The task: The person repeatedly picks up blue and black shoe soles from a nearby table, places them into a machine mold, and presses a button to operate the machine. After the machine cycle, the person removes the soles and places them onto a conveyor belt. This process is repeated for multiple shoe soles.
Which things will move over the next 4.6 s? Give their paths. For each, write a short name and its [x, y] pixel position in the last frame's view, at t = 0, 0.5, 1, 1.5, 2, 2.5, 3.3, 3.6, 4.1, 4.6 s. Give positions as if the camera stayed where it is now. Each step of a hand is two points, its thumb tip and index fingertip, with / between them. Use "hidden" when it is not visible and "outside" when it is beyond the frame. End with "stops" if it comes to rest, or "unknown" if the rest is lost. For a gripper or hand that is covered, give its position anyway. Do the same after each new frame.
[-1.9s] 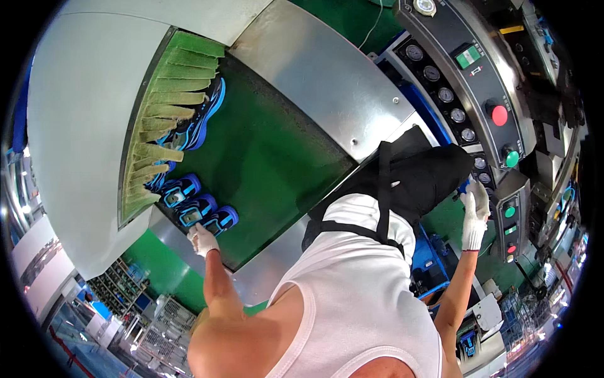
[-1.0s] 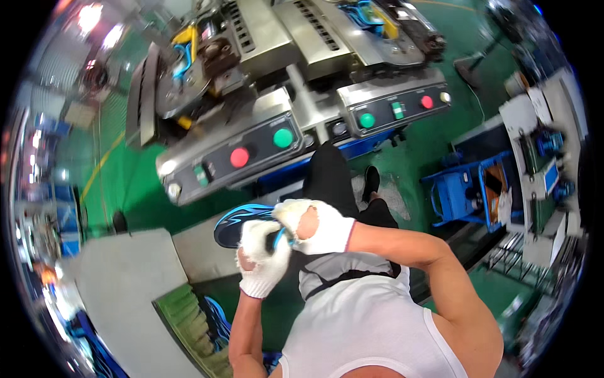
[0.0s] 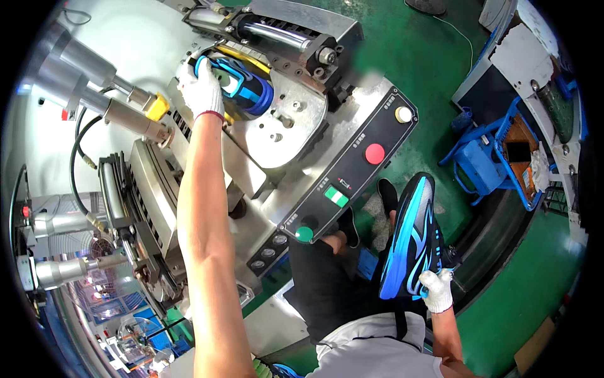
blue and black sneaker: [413, 238] [394, 157] [249, 78] [216, 92] [200, 81] stops
blue and black sneaker: [236, 83] [260, 322] [288, 313] [289, 317] [315, 332] hidden hidden hidden hidden hidden
blue and black sneaker: [291, 373] [291, 373] [291, 373] [291, 373] [291, 373] [291, 373] [291, 373] [291, 373] [296, 368] [270, 349]
left hand: [204, 60]/[199, 53] [273, 327]/[284, 322] [313, 329]/[321, 323] [317, 328]/[326, 320] [326, 313]/[328, 304] [500, 349]/[526, 347] [314, 322]/[310, 318] [278, 371]/[278, 374] [305, 370]/[298, 373] [270, 364]/[264, 347]
right hand: [420, 276]/[428, 284] [420, 200]/[424, 180] [244, 85]/[255, 59] [217, 101]/[237, 70] [313, 251]/[317, 207] [466, 317]/[516, 305] unknown

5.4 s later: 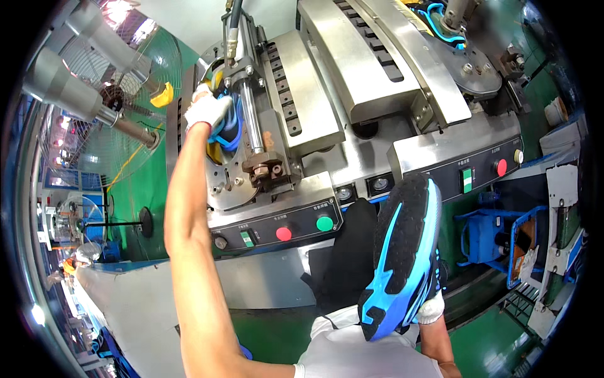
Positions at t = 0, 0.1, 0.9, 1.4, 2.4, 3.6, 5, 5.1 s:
blue and black sneaker: [404, 257] [397, 255] [217, 111] [248, 103] [192, 111] stops
blue and black sneaker: [225, 121] [209, 115] [237, 297] [242, 295] [292, 296] [574, 218] hidden hidden
blue and black sneaker: hidden hidden hidden hidden hidden hidden outside [280, 374]
left hand: [228, 100]/[208, 91] [208, 97]/[188, 91] [252, 306]/[236, 301] [260, 311]/[245, 307] [283, 289]/[280, 280] [385, 290]/[396, 268] outside outside
right hand: [420, 294]/[416, 257] [428, 289]/[416, 267] [205, 104]/[211, 97] [230, 104]/[243, 87] [312, 314]/[310, 268] [581, 208]/[581, 210] [408, 232]/[409, 216] [404, 234]/[404, 217]

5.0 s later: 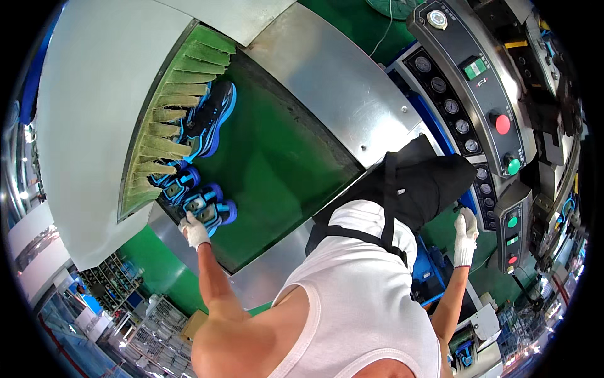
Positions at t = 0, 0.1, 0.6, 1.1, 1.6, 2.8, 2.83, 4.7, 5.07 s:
blue and black sneaker: [567, 210] [567, 210] [567, 210] [567, 210] [551, 186] [462, 204] [460, 202] [417, 375] [415, 364]
blue and black sneaker: [216, 216] [214, 197] [294, 161] [467, 267] [435, 260] [554, 198] [553, 195] [572, 212] [572, 212]
left hand: [188, 212]/[186, 216] [188, 195]/[186, 199] [274, 163]/[266, 154] [502, 269]/[531, 263] [562, 192]/[568, 178] [444, 211]/[453, 220] [441, 209]/[452, 219] [413, 355]/[422, 370] [422, 272]/[426, 269]
right hand: [461, 217]/[465, 210] [461, 215]/[466, 207] [412, 216]/[432, 179] [457, 263]/[466, 246] [409, 273]/[406, 262] [563, 195]/[562, 206] [562, 193]/[561, 202] [416, 367]/[409, 369] [419, 365]/[406, 368]

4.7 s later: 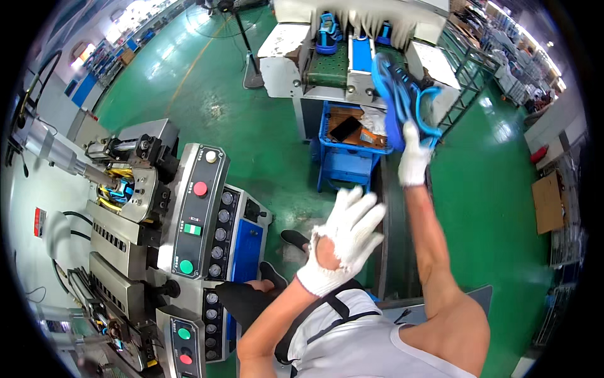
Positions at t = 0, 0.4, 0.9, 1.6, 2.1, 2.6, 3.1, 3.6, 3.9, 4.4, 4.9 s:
blue and black sneaker: [404, 102] [393, 63] hidden hidden hidden hidden hidden hidden hidden hidden hidden
blue and black sneaker: [113, 329] [113, 329] [113, 329] [113, 329] [113, 329] [131, 327] [123, 369] outside outside outside outside
blue and black sneaker: hidden hidden outside outside outside [225, 289] [201, 304] [119, 341] [131, 317] [120, 334] [120, 334]
left hand: [380, 226]/[387, 193] [306, 286]/[302, 278] outside outside outside [127, 319]/[117, 326] [129, 375]/outside outside outside outside outside
right hand: [398, 140]/[409, 123] [391, 64]/[409, 67] [327, 175]/[329, 165] [256, 267]/[245, 257] [225, 361]/[231, 366] [248, 287]/[238, 278] [237, 303]/[226, 293] [111, 332]/[110, 327] [126, 319]/[126, 310] [148, 360]/[131, 339] [235, 360]/[209, 341]

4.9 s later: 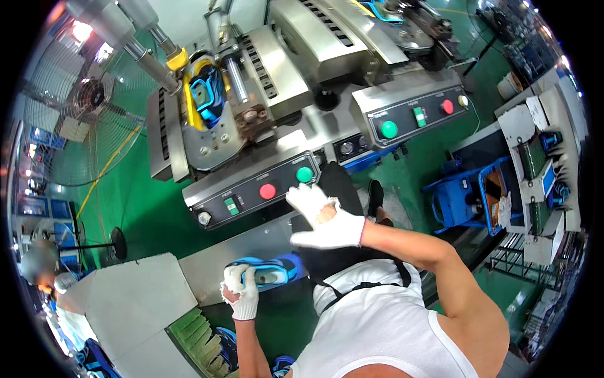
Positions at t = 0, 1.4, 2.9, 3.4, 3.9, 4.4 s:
blue and black sneaker: [266, 272] [545, 150] [549, 144] stops
blue and black sneaker: [382, 9] [382, 9] [382, 9] [382, 9] [357, 41] [397, 27]
blue and black sneaker: hidden hidden [268, 301] [426, 215] [439, 195] [452, 168]
left hand: [252, 269]/[249, 268] [388, 234]/[384, 216] [279, 308]/[271, 305] [458, 176]/[467, 138] [361, 18]/[347, 11] [384, 3]/outside
right hand: [298, 239]/[292, 197] [551, 145]/[549, 146] [302, 287]/[283, 267] [427, 219]/[424, 205] [446, 218]/[442, 219] [454, 198]/[457, 201]

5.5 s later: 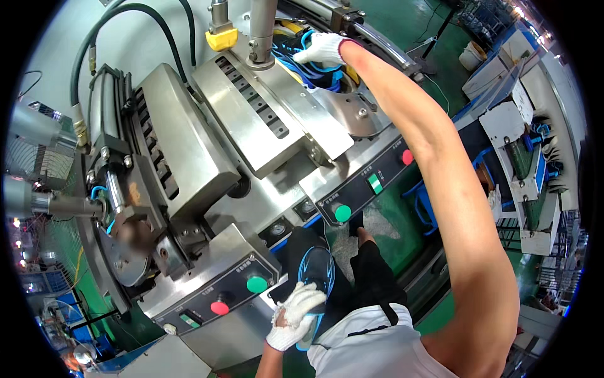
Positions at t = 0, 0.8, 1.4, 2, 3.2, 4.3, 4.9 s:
blue and black sneaker: [314, 288] [391, 285] [541, 218] hidden hidden hidden hidden
blue and black sneaker: [102, 208] [102, 208] [102, 208] [102, 208] [102, 208] [105, 232] [226, 364]
blue and black sneaker: [307, 61] [319, 34] stops
blue and black sneaker: outside outside outside outside [278, 324] [352, 248] [128, 199]
left hand: [314, 315]/[323, 298] [389, 282]/[403, 265] [453, 290]/[476, 273] [300, 322]/[289, 319] [265, 364]/[238, 348] [97, 233]/[78, 228] [242, 360]/[229, 362]
right hand: [296, 59]/[312, 47] [393, 307]/[418, 257] [538, 230]/[539, 231] [504, 203]/[508, 196] [295, 323]/[281, 327] [390, 303]/[368, 264] [115, 195]/[124, 187]

